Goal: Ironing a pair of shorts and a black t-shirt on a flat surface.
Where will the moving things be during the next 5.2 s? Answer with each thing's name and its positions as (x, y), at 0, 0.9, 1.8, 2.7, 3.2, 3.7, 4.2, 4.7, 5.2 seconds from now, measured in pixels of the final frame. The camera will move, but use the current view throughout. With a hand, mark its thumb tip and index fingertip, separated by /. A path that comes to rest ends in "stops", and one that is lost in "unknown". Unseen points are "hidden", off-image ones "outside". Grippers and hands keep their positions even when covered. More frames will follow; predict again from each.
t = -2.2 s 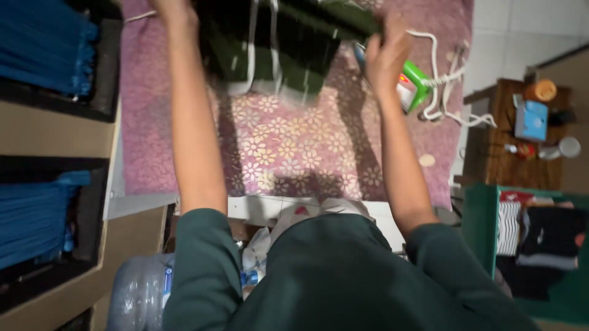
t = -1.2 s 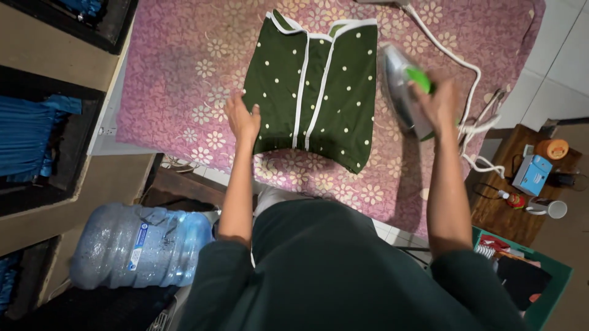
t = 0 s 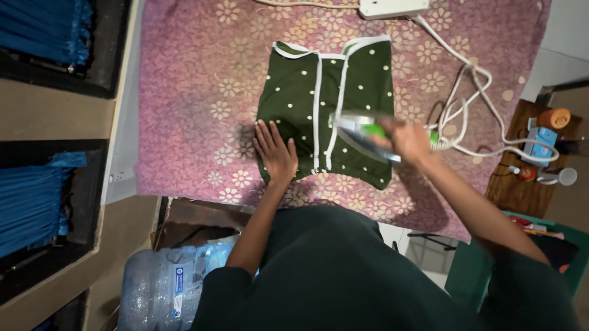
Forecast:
green polka-dot shorts with white trim: (328, 109) (329, 103) (345, 26) (314, 98) (314, 98) (314, 98) (314, 98) (303, 112) (299, 106)
green and white iron: (379, 136) (441, 93) (441, 93) (441, 94) (300, 129) (323, 144) (415, 108) (423, 116) (413, 119)
left hand: (291, 138)/(269, 120) (280, 82)/(275, 74) (228, 21)/(230, 17) (267, 161)/(257, 161) (271, 165)/(261, 160) (278, 169)/(279, 146) (257, 162)/(264, 151) (253, 139)/(263, 132) (239, 130)/(229, 119)
right hand: (370, 140)/(374, 120) (369, 98)/(384, 88) unknown

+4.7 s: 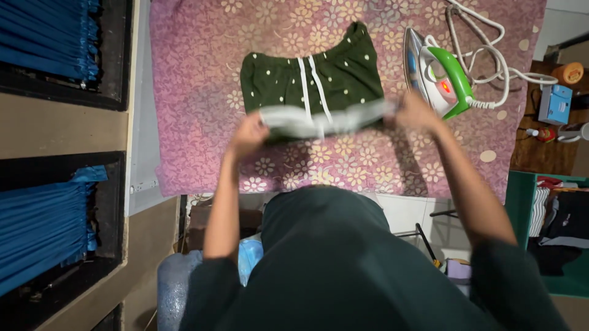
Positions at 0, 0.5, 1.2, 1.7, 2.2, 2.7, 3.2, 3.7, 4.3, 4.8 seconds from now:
green polka-dot shorts with white trim: (315, 90) (312, 84) (312, 84) (319, 83) (483, 245) outside outside outside stops
green and white iron: (436, 77) (426, 82) (377, 94) (440, 86) stops
black t-shirt with planet print: (567, 217) (567, 217) (567, 217) (567, 217) (567, 217) (567, 217) (567, 217) (567, 217) (573, 210) (554, 203)
left hand: (268, 125)/(277, 116) (252, 119)/(241, 110) (321, 130)/(307, 96) (352, 92)/(360, 78) (488, 210)/(487, 222) outside/(568, 325) (496, 262)/(488, 256) (507, 229)/(501, 231) (528, 213)/(525, 212) (535, 180)/(529, 184)
right hand: (385, 115)/(381, 108) (430, 68)/(437, 65) (374, 95)/(382, 81) (405, 127)/(415, 115) (446, 243)/(447, 226) outside (488, 316)/(502, 330) (527, 256)/(538, 264) (571, 211)/outside (563, 226)/(580, 215)

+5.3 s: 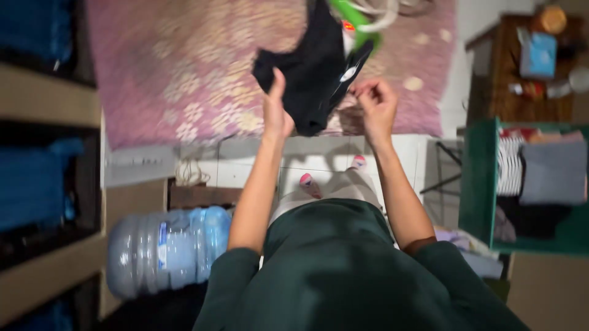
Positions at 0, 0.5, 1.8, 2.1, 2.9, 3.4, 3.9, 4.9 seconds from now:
green and white iron: (357, 23) (357, 23) (357, 23) (357, 23) (328, 17) (265, 40) (247, 53) (260, 50)
black t-shirt with planet print: (313, 78) (243, 64) (187, 28) (187, 28) (187, 28) (216, 68) (226, 81) (214, 79)
left hand: (278, 71)/(284, 57) (195, 42)/(218, 33) (131, 65)/(125, 51) (208, 86)/(200, 76) (230, 70)/(229, 69) (200, 95)/(201, 104) stops
right hand: (352, 91)/(356, 90) (268, 43)/outside (274, 46)/(280, 42) (263, 58)/(271, 45) (314, 0)/outside (250, 44)/(255, 32) (237, 58)/(241, 44) (247, 49)/(250, 38)

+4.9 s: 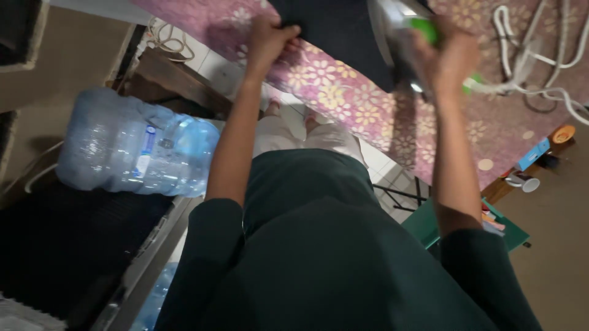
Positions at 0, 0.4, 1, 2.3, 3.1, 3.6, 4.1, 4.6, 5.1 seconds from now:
green and white iron: (419, 46) (372, 38) (411, 40) (397, 73) (512, 55) (512, 55) (457, 61) (429, 30) outside
black t-shirt with planet print: (336, 28) (345, 12) (338, 17) (352, 4) outside outside outside outside outside
left hand: (296, 26)/(293, 33) (303, 30)/(290, 39) (300, 32)/(282, 41) (292, 12)/(288, 24) outside unknown
right hand: (411, 39)/(426, 27) (365, 40)/(379, 27) (417, 21)/(431, 9) (380, 78)/(392, 62) (341, 62)/(360, 20) (480, 53)/(513, 31) (472, 65)/(485, 42) (436, 23)/(453, 5) outside

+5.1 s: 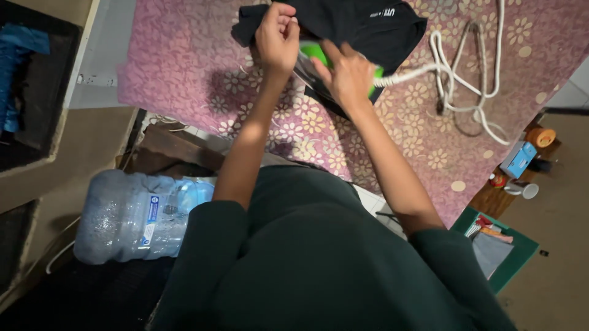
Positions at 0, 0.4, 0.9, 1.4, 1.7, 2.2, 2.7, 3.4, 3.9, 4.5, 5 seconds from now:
green and white iron: (329, 68) (396, 96) (462, 117) (462, 117) (462, 117) (462, 117) (462, 112) (407, 111) (412, 106) (416, 86) (372, 103)
black t-shirt with planet print: (354, 28) (354, 28) (353, 19) (360, 25) (347, 48) (359, 60) (359, 60) (359, 60) (335, 63) (333, 59) (332, 48)
left hand: (295, 16)/(293, 12) (321, 98)/(334, 79) (334, 91)/(345, 73) unknown
right hand: (313, 60)/(323, 44) (405, 96)/(417, 82) (324, 32)/(324, 2) (401, 127)/(401, 120) (389, 107)/(408, 94) (403, 127)/(412, 118) (462, 99)/(483, 91) (397, 108)/(411, 94) (397, 111)/(409, 95) (400, 82)/(414, 70) (353, 107)/(366, 94)

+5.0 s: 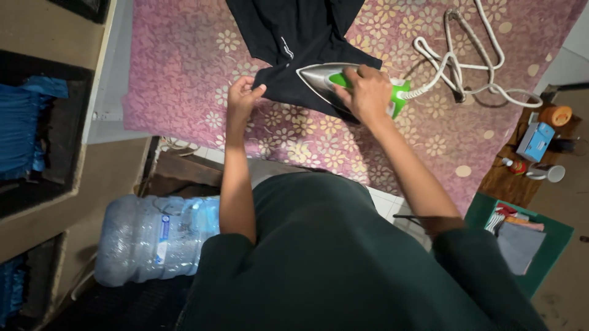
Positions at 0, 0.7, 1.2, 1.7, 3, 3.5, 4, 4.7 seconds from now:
green and white iron: (350, 87) (335, 105) (444, 88) (444, 88) (366, 79) (332, 64) (381, 89) (506, 126)
black t-shirt with planet print: (304, 41) (301, 37) (308, 36) (352, 46) (359, 29) (359, 29) (359, 29) (370, 2)
left hand: (264, 86)/(260, 83) (264, 88)/(261, 88) (271, 86)/(278, 81) (378, 2)/outside (307, 33)/(299, 24) (279, 45)/(276, 38) (340, 33)/(347, 26) (436, 48)/(456, 33)
right hand: (332, 94)/(343, 80) (323, 110)/(333, 98) (370, 97)/(389, 69) (357, 79)/(375, 64) (357, 81)/(365, 72) (316, 61)/(326, 52) (365, 84)/(373, 75) (389, 69)/(411, 42)

